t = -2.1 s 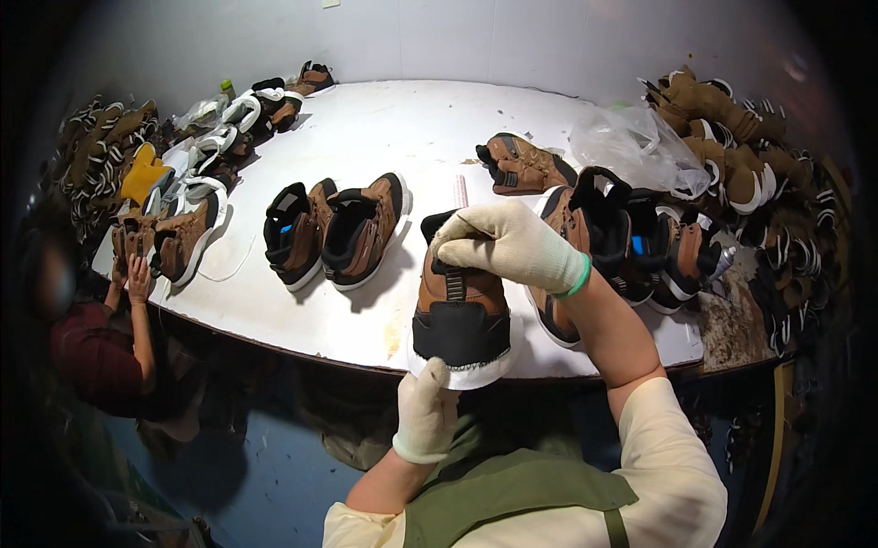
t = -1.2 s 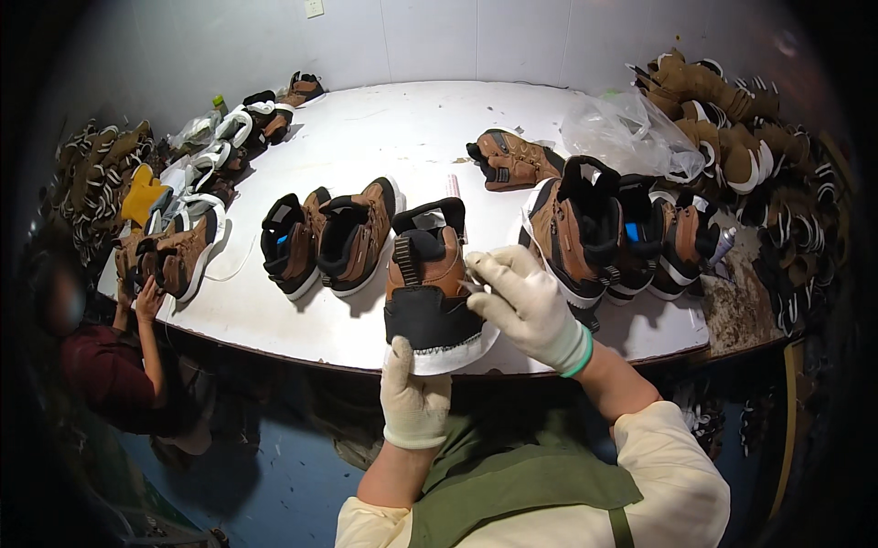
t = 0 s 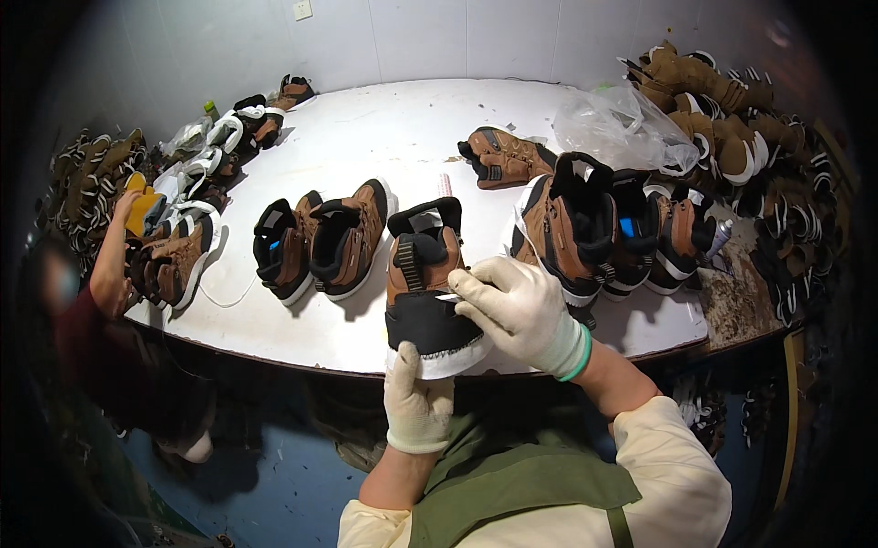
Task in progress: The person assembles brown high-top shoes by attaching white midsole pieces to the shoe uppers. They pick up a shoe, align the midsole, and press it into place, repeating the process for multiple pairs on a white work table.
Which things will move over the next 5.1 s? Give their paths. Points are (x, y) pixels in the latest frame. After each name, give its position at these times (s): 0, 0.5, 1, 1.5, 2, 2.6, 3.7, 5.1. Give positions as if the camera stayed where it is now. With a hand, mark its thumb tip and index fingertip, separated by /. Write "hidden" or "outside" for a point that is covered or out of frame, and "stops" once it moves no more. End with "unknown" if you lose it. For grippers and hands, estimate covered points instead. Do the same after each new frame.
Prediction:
brown high-top shoe with white sole: (432, 292) (432, 293) (431, 292) (432, 292) (432, 291) (431, 292) (428, 315) (458, 306)
small metal thread snips: (451, 297) (452, 298) (452, 296) (451, 296) (457, 308) (451, 293) (487, 332) hidden
left hand: (396, 344)/(418, 316) (395, 343)/(417, 312) (396, 343)/(419, 315) (398, 345)/(416, 316) (395, 345)/(414, 316) (398, 344)/(419, 314) (417, 388)/(441, 387) (501, 360)/(445, 318)
right hand: (461, 310)/(452, 276) (463, 309)/(453, 277) (462, 307)/(451, 278) (462, 308)/(454, 281) (469, 312)/(458, 290) (457, 303)/(453, 268) (466, 326)/(479, 347) (505, 343)/(472, 333)

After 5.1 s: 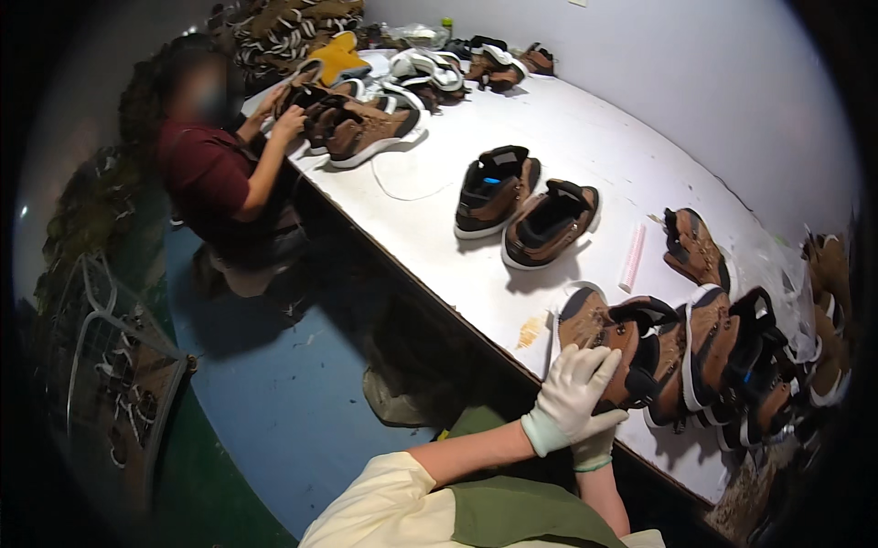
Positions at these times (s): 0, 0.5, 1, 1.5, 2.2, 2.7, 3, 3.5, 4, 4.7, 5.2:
brown high-top shoe with white sole: (610, 342) (597, 341) (565, 338) (551, 342) (553, 345) (562, 344) (556, 348) (553, 351) (556, 352) (566, 345) (578, 343)
small metal thread snips: hidden hidden (591, 385) (580, 395) (583, 395) (585, 398) (583, 401) (583, 403) (580, 407) (609, 387) (632, 373)
left hand: (620, 409)/(616, 347) (598, 402)/(592, 344) (542, 381)/(522, 327) (502, 374)/(493, 336) (503, 376)/(493, 338) (515, 378)/(513, 328) (521, 370)/(510, 319) (513, 374)/(505, 346) (510, 378)/(507, 351) (518, 324)/(519, 323) (536, 320)/(546, 309)
right hand: (609, 397)/(591, 370) (598, 389)/(583, 366) (576, 380)/(570, 390) (557, 389)/(557, 399) (558, 394)/(557, 399) (561, 393)/(560, 402) (558, 396)/(555, 401) (558, 399)/(556, 406) (557, 403)/(555, 409) (592, 379)/(585, 397) (616, 364)/(610, 385)

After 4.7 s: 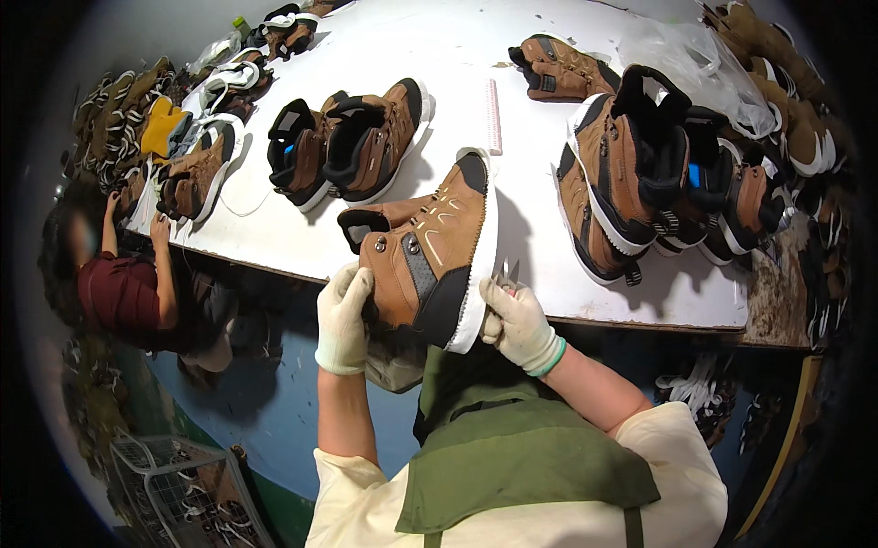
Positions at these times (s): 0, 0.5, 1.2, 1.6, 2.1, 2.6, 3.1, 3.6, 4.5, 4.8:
brown high-top shoe with white sole: (429, 260) (434, 254) (455, 230) (460, 229) (446, 238) (365, 372) (395, 386) (392, 381) stops
small metal thread snips: (509, 278) (523, 252) (545, 218) (552, 232) (561, 291) (409, 317) (404, 327) (402, 325) (416, 334) (413, 329)
left hand: (364, 270)/(376, 264) (368, 260)/(385, 238) (404, 212)/(392, 166) (381, 178)/(400, 150) (365, 162)/(391, 136) (364, 290)/(385, 278) (377, 329)/(386, 321) (373, 325)/(381, 314) (365, 326)/(372, 316) (364, 325)/(371, 314)
right hand: (481, 280)/(485, 302) (498, 251)/(502, 278) (534, 202)/(538, 243) (540, 218)/(541, 262) (578, 249)/(544, 274) (407, 305)/(395, 280) (383, 352)/(388, 330) (379, 346)/(381, 324) (403, 368)/(381, 330) (419, 337)/(401, 307)

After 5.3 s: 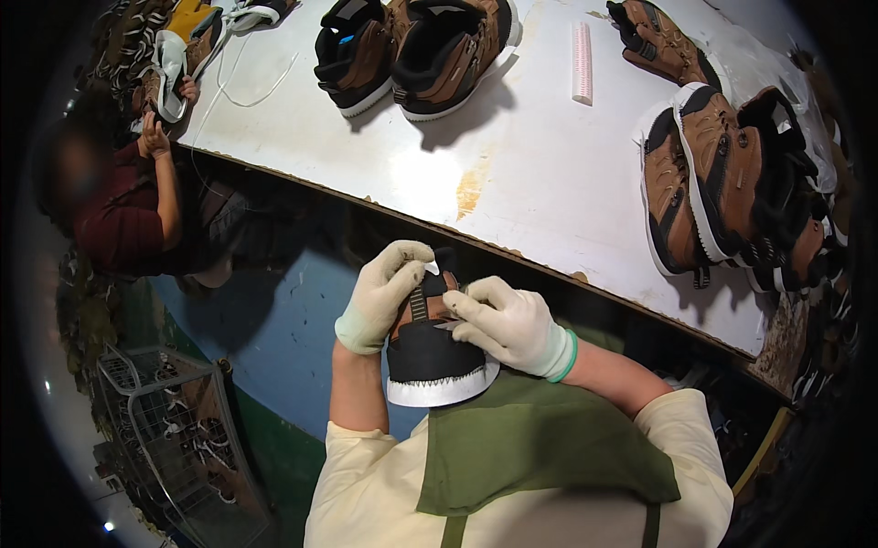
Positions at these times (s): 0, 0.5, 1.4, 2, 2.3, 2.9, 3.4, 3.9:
small metal thread snips: (450, 323) (450, 325) (457, 330) (505, 289) (497, 311) (485, 355) (483, 350) (492, 360)
left hand: (420, 268)/(430, 256) (424, 271)/(434, 257) (433, 272)/(440, 257) (442, 268)/(448, 253) (438, 268)/(444, 254) (439, 272)/(440, 256) (442, 268)/(442, 254) (452, 272)/(452, 256)
right hand: (458, 337)/(449, 296) (458, 342)/(449, 300) (464, 342)/(452, 311) (496, 300)/(488, 273) (479, 326)/(476, 291) (470, 374)/(465, 338) (467, 368)/(458, 331) (468, 372)/(468, 348)

